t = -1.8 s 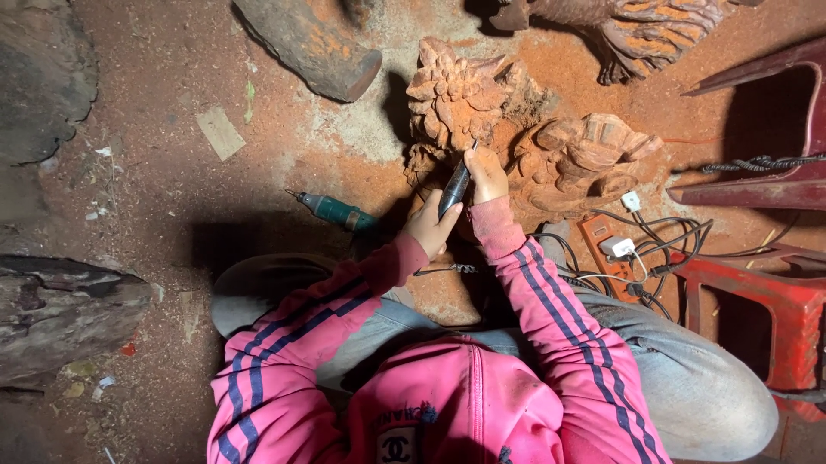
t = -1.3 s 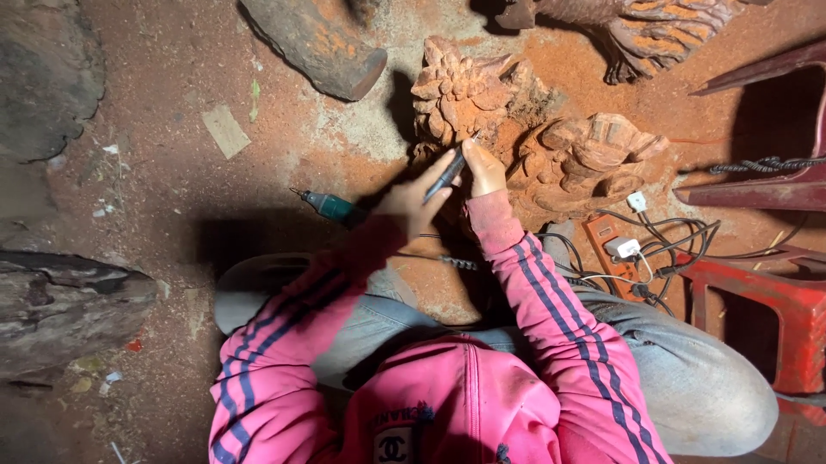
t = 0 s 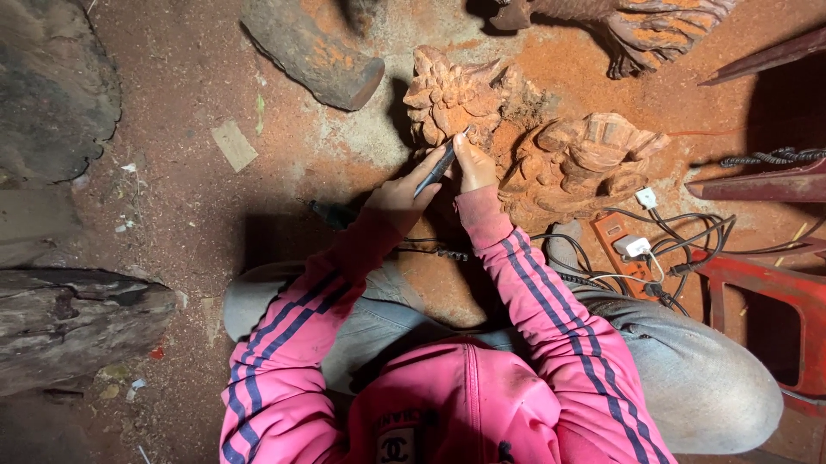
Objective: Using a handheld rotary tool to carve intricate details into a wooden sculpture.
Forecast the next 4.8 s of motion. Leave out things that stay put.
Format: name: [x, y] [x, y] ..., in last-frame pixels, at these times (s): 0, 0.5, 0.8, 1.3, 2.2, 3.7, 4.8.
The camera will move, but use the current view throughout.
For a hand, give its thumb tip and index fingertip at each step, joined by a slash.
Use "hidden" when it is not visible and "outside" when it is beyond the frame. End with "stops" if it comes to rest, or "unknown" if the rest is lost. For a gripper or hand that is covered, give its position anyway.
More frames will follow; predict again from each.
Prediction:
black handheld rotary carving tool: [438, 169] [429, 158] [430, 152] [436, 147] [439, 165] [437, 170] [444, 198]
left hand: [437, 186]/[441, 150] [419, 172]/[436, 138] [419, 166]/[443, 135] [424, 162]/[449, 132] [430, 186]/[446, 147] [431, 187]/[441, 153] [445, 215]/[439, 176]
right hand: [464, 140]/[450, 152] [455, 128]/[439, 137] [458, 129]/[442, 131] [463, 128]/[441, 134] [462, 140]/[450, 151] [466, 140]/[453, 155] [450, 164]/[449, 185]

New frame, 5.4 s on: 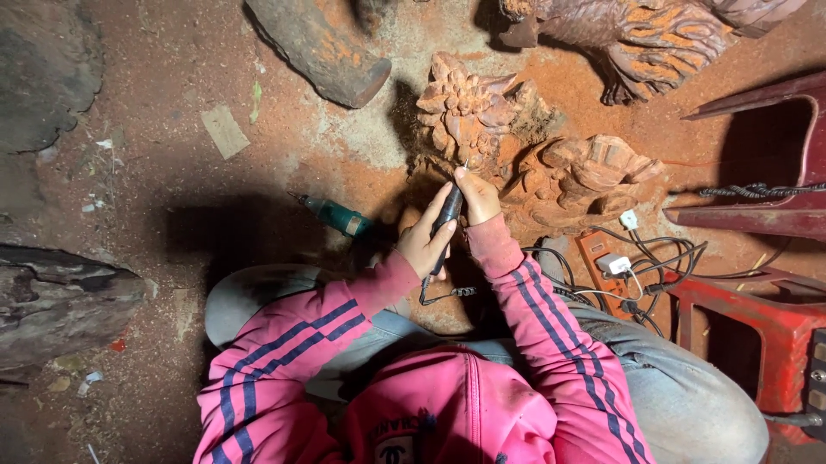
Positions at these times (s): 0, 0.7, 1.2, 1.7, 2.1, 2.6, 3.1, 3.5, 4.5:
black handheld rotary carving tool: [449, 209] [462, 165] [472, 160] [464, 162] [458, 162] [468, 158] [464, 158] [457, 158] [451, 149]
left hand: [452, 226]/[450, 186] [462, 180]/[458, 146] [474, 177]/[467, 144] [467, 177]/[461, 146] [460, 179]/[451, 149] [471, 173]/[464, 144] [466, 174]/[460, 147] [457, 172]/[452, 144] [451, 165]/[448, 138]
right hand: [461, 169]/[456, 193] [471, 126]/[466, 150] [480, 122]/[476, 151] [475, 121]/[469, 150] [462, 128]/[462, 155] [469, 120]/[472, 140] [466, 124]/[473, 145] [463, 126]/[473, 147] [451, 121]/[462, 136]

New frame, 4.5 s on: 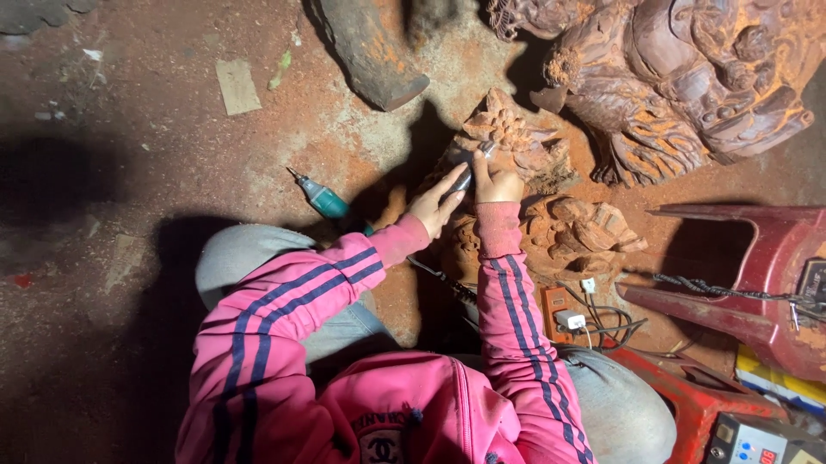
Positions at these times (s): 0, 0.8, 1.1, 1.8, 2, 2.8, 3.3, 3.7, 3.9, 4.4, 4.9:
black handheld rotary carving tool: [465, 178] [518, 179] [534, 169] [537, 179] [503, 185] [445, 170] [439, 171] stops
left hand: [461, 191]/[465, 166] [514, 201]/[517, 162] [531, 189]/[540, 153] [505, 204]/[504, 165] [484, 206]/[483, 170] [442, 183]/[444, 161] [446, 186]/[449, 159] stops
right hand: [474, 153]/[475, 170] [538, 146]/[526, 161] [561, 139]/[545, 146] [554, 150]/[546, 150] [503, 160]/[506, 167] [452, 155]/[448, 182] [450, 161]/[444, 182] [455, 155]/[443, 172] stops

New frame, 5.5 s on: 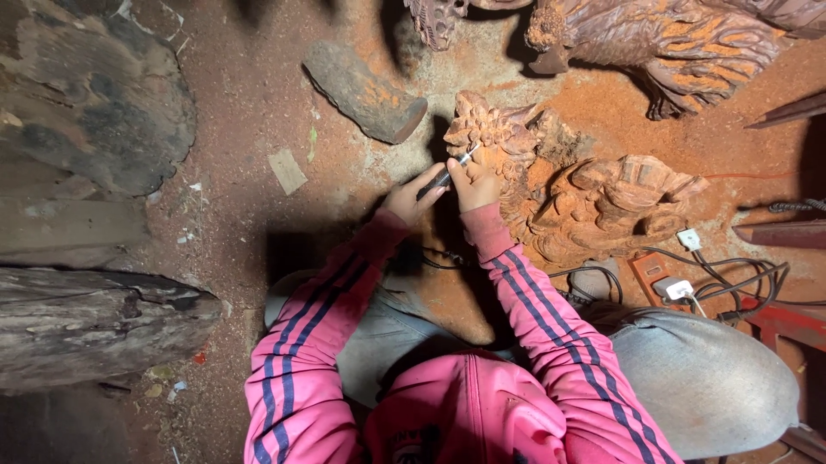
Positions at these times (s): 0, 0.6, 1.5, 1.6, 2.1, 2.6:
black handheld rotary carving tool: [440, 178] [442, 179] [433, 159] [432, 162] [443, 171] [454, 173]
left hand: [450, 191]/[448, 164] [445, 192]/[445, 165] [430, 175]/[440, 146] [428, 175]/[438, 148] [439, 185]/[446, 156] [454, 186]/[456, 157]
right hand: [452, 160]/[452, 182] [456, 160]/[456, 184] [454, 146]/[454, 166] [452, 146]/[452, 165] [458, 151]/[460, 178] [471, 152]/[468, 176]

